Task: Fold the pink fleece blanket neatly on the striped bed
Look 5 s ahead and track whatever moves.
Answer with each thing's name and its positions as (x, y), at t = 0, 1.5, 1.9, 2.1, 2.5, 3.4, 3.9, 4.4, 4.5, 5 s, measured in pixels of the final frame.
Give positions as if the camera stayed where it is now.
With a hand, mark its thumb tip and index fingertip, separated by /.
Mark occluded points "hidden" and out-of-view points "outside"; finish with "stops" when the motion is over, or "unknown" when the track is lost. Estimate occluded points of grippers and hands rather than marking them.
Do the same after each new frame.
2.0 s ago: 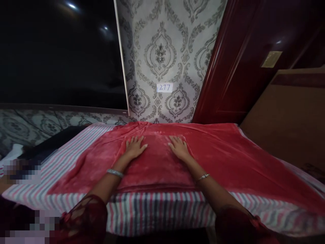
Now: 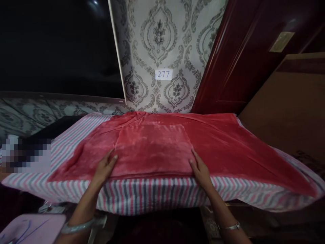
right hand: (190, 160)/(190, 150) (177, 125)/(179, 128) (181, 129)/(182, 130) (182, 130)/(181, 131) (168, 125)/(168, 119) (158, 135)/(158, 129) (172, 141)/(173, 134) (173, 142)/(174, 135) (173, 142)/(174, 134) (156, 164)/(156, 153)

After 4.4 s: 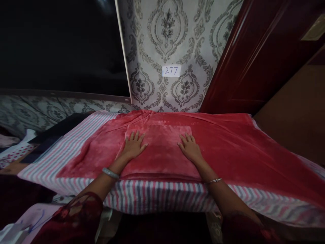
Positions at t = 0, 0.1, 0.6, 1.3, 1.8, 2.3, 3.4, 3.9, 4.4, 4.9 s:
folded pink fleece blanket: (160, 150) (160, 150) (160, 150) (160, 150) (160, 150) (161, 149) (164, 130) (167, 149) stops
left hand: (146, 143)/(144, 134) (146, 143)/(143, 133) (161, 172)/(161, 156) (128, 175)/(136, 160) (119, 173)/(129, 160) (120, 174)/(126, 159) (106, 116)/(101, 105) unknown
right hand: (179, 143)/(180, 135) (179, 142)/(180, 134) (161, 166)/(161, 154) (191, 176)/(185, 161) (202, 173)/(194, 159) (204, 160)/(198, 149) (228, 104)/(227, 93) (194, 119)/(196, 122) (190, 120)/(189, 117) (171, 139)/(172, 132)

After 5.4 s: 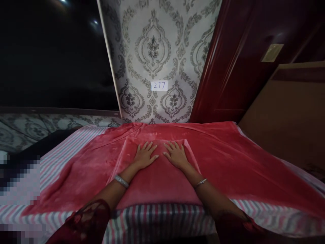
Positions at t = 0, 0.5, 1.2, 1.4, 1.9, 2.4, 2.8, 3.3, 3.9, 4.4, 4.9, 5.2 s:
right hand: (163, 153)/(164, 144) (177, 148)/(177, 142) (178, 148)/(178, 143) (179, 148)/(179, 144) (161, 182)/(160, 169) (161, 181)/(160, 168) (185, 185)/(183, 171) (188, 188)/(185, 176) (194, 203)/(194, 183) (206, 202)/(199, 183) (205, 201)/(201, 184) (202, 194)/(201, 180)

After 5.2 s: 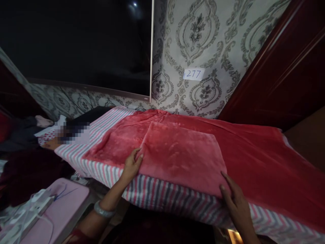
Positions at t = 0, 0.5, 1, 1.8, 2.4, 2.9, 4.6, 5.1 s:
left hand: (142, 155)/(141, 151) (141, 155)/(139, 153) (139, 152)/(137, 154) (145, 140)/(140, 148) unknown
right hand: (221, 186)/(221, 175) (220, 187)/(220, 174) (220, 186)/(220, 172) (221, 170)/(220, 159) (199, 152)/(200, 143) (196, 138)/(197, 131) (211, 154)/(212, 145) (215, 155)/(211, 149)

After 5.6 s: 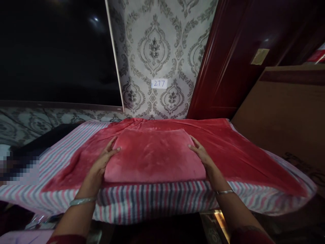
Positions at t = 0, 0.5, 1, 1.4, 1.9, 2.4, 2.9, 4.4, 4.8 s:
left hand: (120, 147)/(116, 137) (118, 156)/(121, 155) (120, 153)/(123, 148) (122, 156)/(121, 149) unknown
right hand: (188, 145)/(188, 136) (186, 153)/(183, 149) (181, 143)/(180, 135) (181, 137)/(178, 130) (177, 136)/(177, 136) (174, 135)/(176, 130) (157, 146)/(157, 139) (157, 146)/(156, 140) (160, 157)/(158, 148)

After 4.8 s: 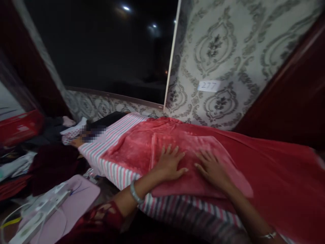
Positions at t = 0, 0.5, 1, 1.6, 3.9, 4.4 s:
left hand: (188, 171)/(185, 154) (185, 181)/(185, 166) (181, 185)/(183, 167) (154, 179)/(167, 171) unknown
right hand: (194, 164)/(193, 153) (193, 173)/(192, 162) (196, 176)/(195, 164) (184, 191)/(178, 169) unknown

